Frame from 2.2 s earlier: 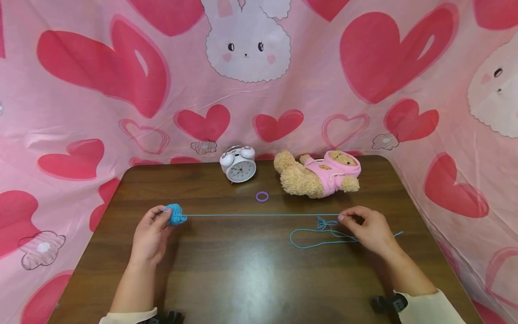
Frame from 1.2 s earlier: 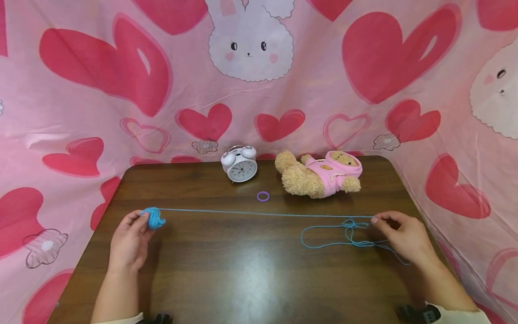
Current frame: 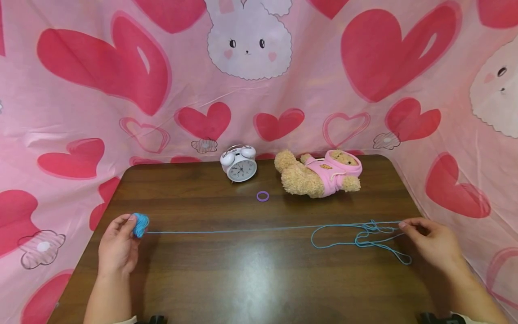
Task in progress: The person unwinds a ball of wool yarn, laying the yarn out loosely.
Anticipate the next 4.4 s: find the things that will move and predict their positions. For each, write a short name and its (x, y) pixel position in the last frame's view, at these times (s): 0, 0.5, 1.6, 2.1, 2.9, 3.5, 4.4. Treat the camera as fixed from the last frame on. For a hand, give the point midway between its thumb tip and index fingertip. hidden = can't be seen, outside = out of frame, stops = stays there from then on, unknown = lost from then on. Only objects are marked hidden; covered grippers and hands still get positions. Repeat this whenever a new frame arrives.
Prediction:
blue yarn ball: (140, 225) (134, 221) (141, 221) (150, 220) (176, 212) (198, 207) (234, 207)
left hand: (129, 217) (119, 217) (129, 215) (138, 213) (166, 205) (189, 199) (228, 198)
right hand: (407, 227) (415, 231) (418, 230) (396, 223) (347, 213) (319, 211) (272, 215)

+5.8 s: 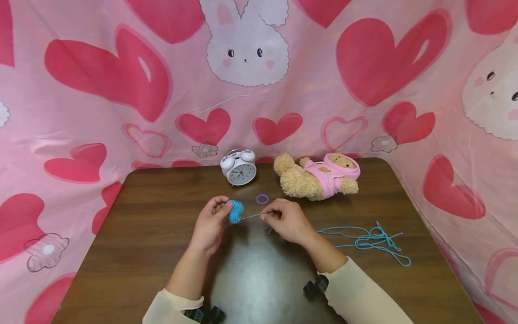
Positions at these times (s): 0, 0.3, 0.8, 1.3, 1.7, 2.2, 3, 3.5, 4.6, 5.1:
blue yarn ball: (235, 212) (230, 207) (219, 214) (213, 215) (203, 212) (200, 204) (194, 213) (184, 215) (157, 220) (145, 222)
left hand: (230, 202) (221, 201) (213, 205) (207, 206) (195, 204) (187, 204) (191, 206) (182, 212) (154, 217) (136, 218)
right hand: (262, 217) (269, 219) (282, 216) (290, 217) (302, 220) (312, 223) (329, 217) (347, 217) (382, 220) (398, 226)

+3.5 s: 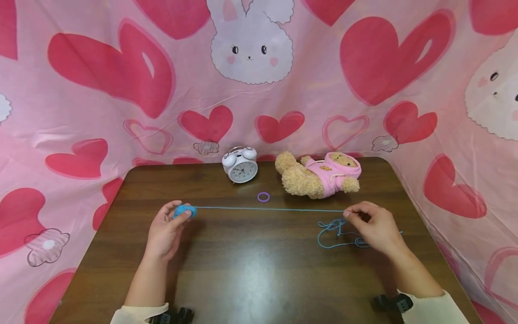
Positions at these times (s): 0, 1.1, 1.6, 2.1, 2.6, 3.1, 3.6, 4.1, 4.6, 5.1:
blue yarn ball: (185, 212) (159, 216) (146, 218) (139, 218) (156, 215) (169, 212) (177, 211) (186, 208) (198, 206) (210, 207)
left hand: (184, 209) (155, 213) (138, 214) (129, 215) (147, 214) (163, 215) (174, 214) (184, 210) (198, 207) (210, 208)
right hand: (348, 215) (383, 219) (399, 225) (411, 230) (401, 235) (398, 229) (365, 223) (333, 220) (307, 220) (281, 223)

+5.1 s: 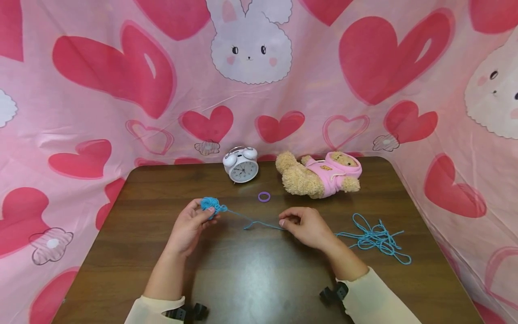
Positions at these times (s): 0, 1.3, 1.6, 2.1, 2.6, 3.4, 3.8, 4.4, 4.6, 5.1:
blue yarn ball: (210, 206) (227, 205) (224, 205) (213, 203) (207, 208) (189, 207) (180, 207) (169, 209) (165, 210) (159, 212)
left hand: (211, 207) (228, 207) (223, 206) (212, 202) (202, 200) (190, 202) (180, 204) (169, 205) (165, 206) (158, 208)
right hand: (281, 222) (248, 220) (254, 221) (264, 221) (277, 221) (313, 213) (332, 215) (359, 215) (370, 216) (394, 220)

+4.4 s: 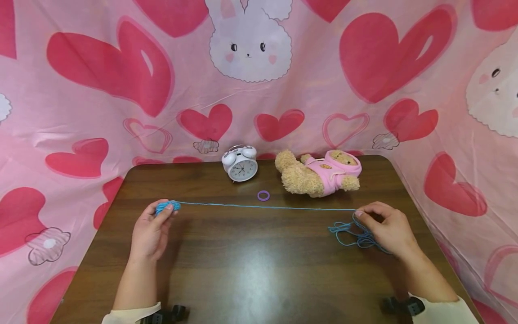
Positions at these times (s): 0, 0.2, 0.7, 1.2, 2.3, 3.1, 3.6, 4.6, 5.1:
blue yarn ball: (168, 208) (163, 209) (156, 211) (147, 213) (142, 215) (155, 210) (169, 207) (200, 204) (215, 203)
left hand: (167, 204) (163, 205) (156, 207) (146, 210) (140, 211) (155, 211) (168, 209) (197, 204) (213, 203)
right hand: (359, 214) (369, 215) (394, 219) (411, 226) (412, 230) (409, 226) (376, 218) (323, 212) (300, 213)

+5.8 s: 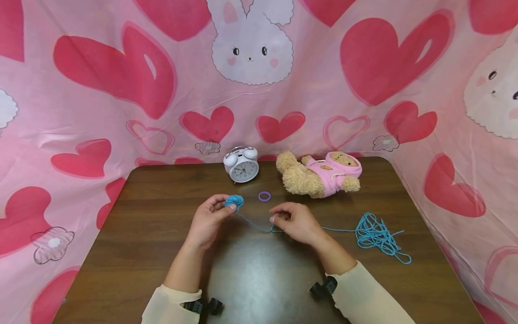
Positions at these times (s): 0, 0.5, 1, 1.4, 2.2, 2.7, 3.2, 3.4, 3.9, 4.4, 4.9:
blue yarn ball: (235, 202) (244, 204) (247, 203) (241, 203) (221, 200) (211, 202) (201, 204) (198, 204) (192, 205) (186, 209) (179, 210)
left hand: (232, 205) (242, 206) (244, 206) (238, 206) (218, 201) (208, 202) (198, 204) (194, 204) (187, 204) (181, 206) (174, 206)
right hand: (271, 218) (255, 221) (250, 220) (253, 221) (279, 221) (301, 221) (323, 219) (332, 219) (357, 220) (378, 220) (390, 224)

